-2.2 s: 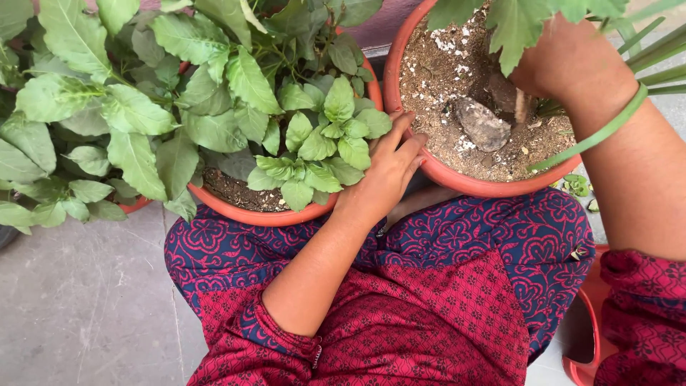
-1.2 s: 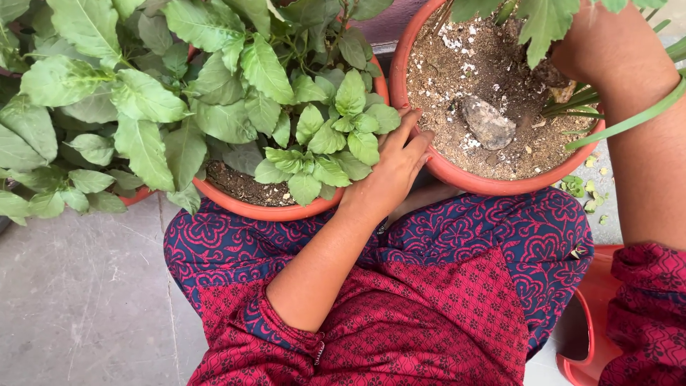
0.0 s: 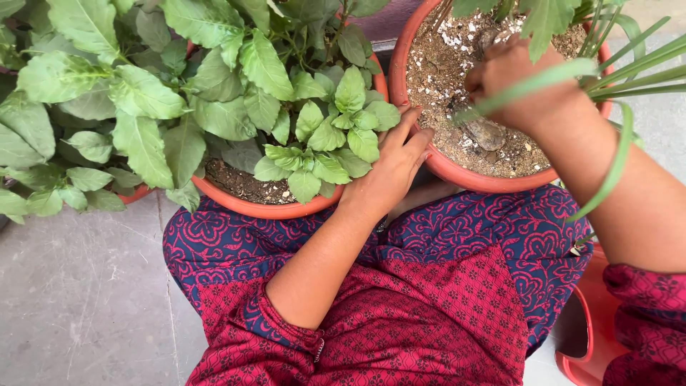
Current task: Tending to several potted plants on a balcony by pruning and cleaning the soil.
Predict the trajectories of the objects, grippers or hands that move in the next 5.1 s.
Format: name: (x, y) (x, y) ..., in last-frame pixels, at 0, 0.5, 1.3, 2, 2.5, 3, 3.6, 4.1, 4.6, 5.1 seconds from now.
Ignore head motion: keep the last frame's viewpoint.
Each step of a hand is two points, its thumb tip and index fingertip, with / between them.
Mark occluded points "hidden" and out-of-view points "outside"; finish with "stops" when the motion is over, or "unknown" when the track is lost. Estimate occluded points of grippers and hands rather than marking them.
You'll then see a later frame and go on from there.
orange-brown mango seed: hidden hidden hidden hidden (522, 52) (519, 58) (514, 67) (517, 56) (511, 55) hidden
round dark mango seed: hidden hidden hidden hidden (475, 74) (479, 74) (463, 71) (463, 71) (463, 71) (463, 66)
right hand: (477, 93)/(482, 87) (508, 81)/(516, 55) unknown

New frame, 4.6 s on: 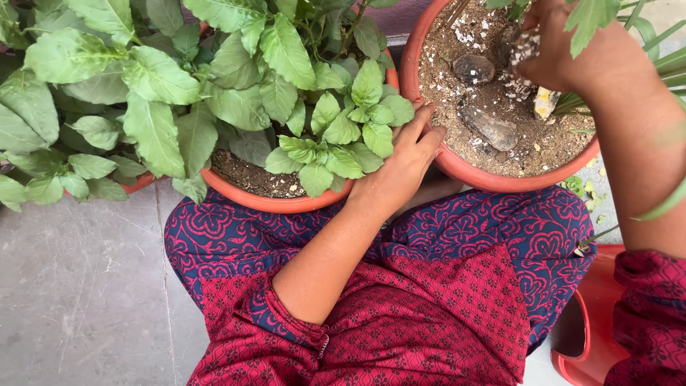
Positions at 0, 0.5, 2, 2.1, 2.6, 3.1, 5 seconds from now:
orange-brown mango seed: (524, 54) hidden (498, 77) stops
round dark mango seed: (474, 69) (475, 63) (484, 26) stops
right hand: (522, 70)/(534, 28) (486, 80)/(481, 41) (518, 37)/(534, 26) (533, 32)/(540, 24) (506, 30)/(518, 16) (473, 16)/(496, 1) (581, 29)/(590, 3)

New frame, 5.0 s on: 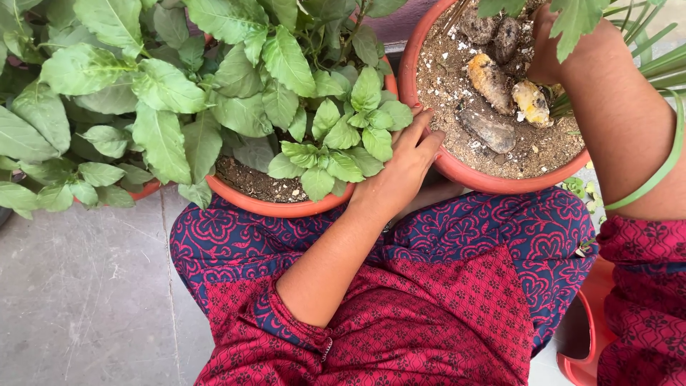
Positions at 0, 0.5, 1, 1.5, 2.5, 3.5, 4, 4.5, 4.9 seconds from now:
blue-handled scissors: hidden hidden hidden hidden hidden outside outside outside (551, 193)
left hand: (431, 153)/(439, 135) (430, 153)/(439, 135) (432, 151)/(438, 134) (430, 152)/(437, 134) (434, 153)/(435, 134) (437, 154)/(438, 132) (438, 154)/(443, 129) (556, 65)/(566, 67) (571, 79)/(557, 69)
right hand: (573, 32)/(581, 7) (516, 106)/(524, 60) (489, 103)/(507, 58) (489, 110)/(507, 86) (676, 234)/outside outside unknown

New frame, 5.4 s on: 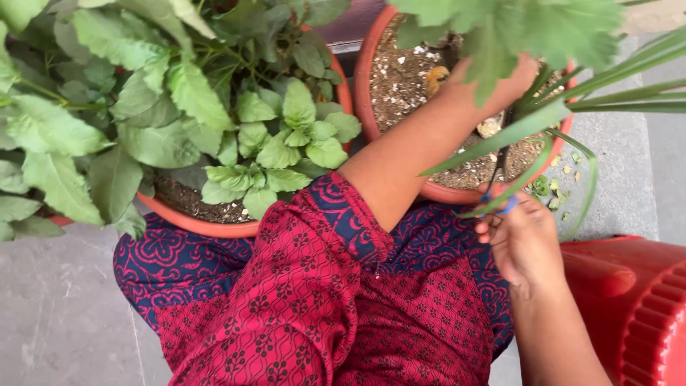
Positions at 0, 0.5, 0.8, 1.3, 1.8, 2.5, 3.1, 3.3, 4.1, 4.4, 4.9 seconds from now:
blue-handled scissors: (499, 172) (502, 158) (500, 155) (501, 166) (492, 167) (453, 266) (561, 212) (547, 175) (535, 167) (531, 170) (549, 197)
left hand: (533, 57)/(532, 38) (526, 86)/(521, 80) (520, 82)/(517, 82) (524, 81)/(521, 81) (536, 244)/(532, 241) (570, 180)/(609, 149) (499, 166)/(515, 148) (491, 170)/(504, 156) (494, 164)/(503, 152) (493, 166)/(502, 151) (488, 167)/(498, 154)
right hand: (503, 193)/(490, 191) (511, 177)/(493, 184) (515, 174)/(495, 179) (515, 174)/(497, 178) (478, 229)/(493, 210) (457, 293)/(452, 272) (561, 253)/(550, 236) (550, 225)/(564, 204) (536, 209)/(559, 207) (533, 213)/(552, 215) (528, 231)/(532, 222)

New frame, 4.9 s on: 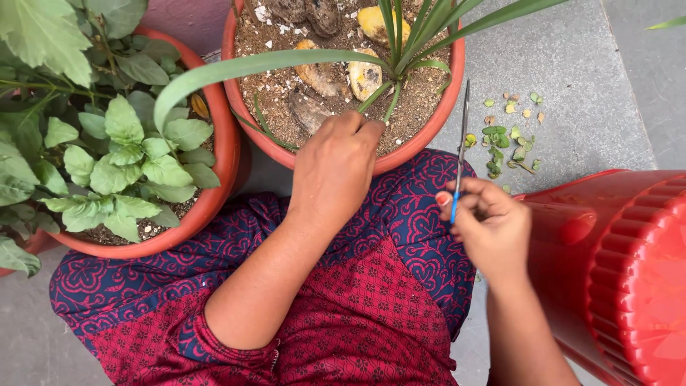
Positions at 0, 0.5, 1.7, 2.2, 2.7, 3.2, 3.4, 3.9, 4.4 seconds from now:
blue-handled scissors: (461, 159) (440, 167) (422, 130) (518, 166) (434, 149) (427, 138) (433, 139) (412, 139) (409, 139)
left hand: (368, 143)/(377, 128) (360, 140)/(368, 125) (360, 147)/(367, 131) (370, 130)/(379, 94) (360, 153)/(369, 128) (361, 154)/(366, 127) (363, 151)/(367, 127) stops
right hand: (445, 198)/(451, 188) (428, 202)/(426, 192) (454, 149)/(416, 160) (515, 200)/(474, 195) (469, 178)/(421, 189) (465, 162)/(417, 174) (468, 167)/(420, 175) (400, 167)/(396, 169) (397, 158)/(390, 167)

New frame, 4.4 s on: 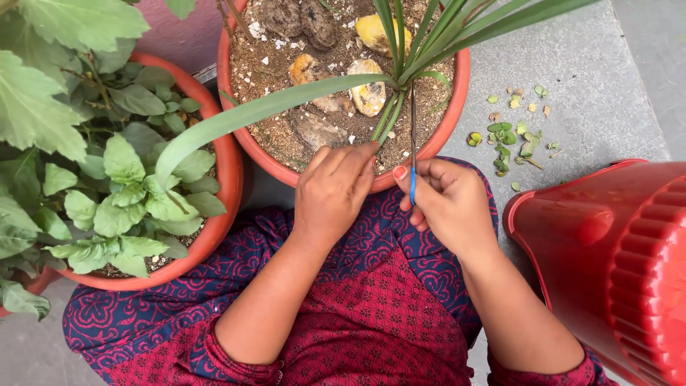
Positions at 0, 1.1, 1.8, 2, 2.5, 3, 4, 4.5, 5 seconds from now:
blue-handled scissors: (413, 150) (455, 146) (568, 134) (539, 161) (538, 164) (576, 181) (534, 169) (519, 114) (490, 66)
left hand: (372, 162)/(374, 144) (367, 167)/(368, 148) (528, 187)/(526, 152) (513, 152)/(474, 104) (490, 147)/(447, 119) (517, 221)/(539, 195) (297, 240)/(299, 223) (324, 191)/(313, 152) (341, 137)/(317, 90)
right hand: (402, 170)/(395, 179) (436, 176)/(432, 174) (483, 192)/(488, 169) (496, 181)/(490, 177) (492, 187)/(491, 171) (505, 193)/(519, 175) (496, 184)/(499, 171) (517, 153)/(497, 143) (522, 97)/(487, 86)

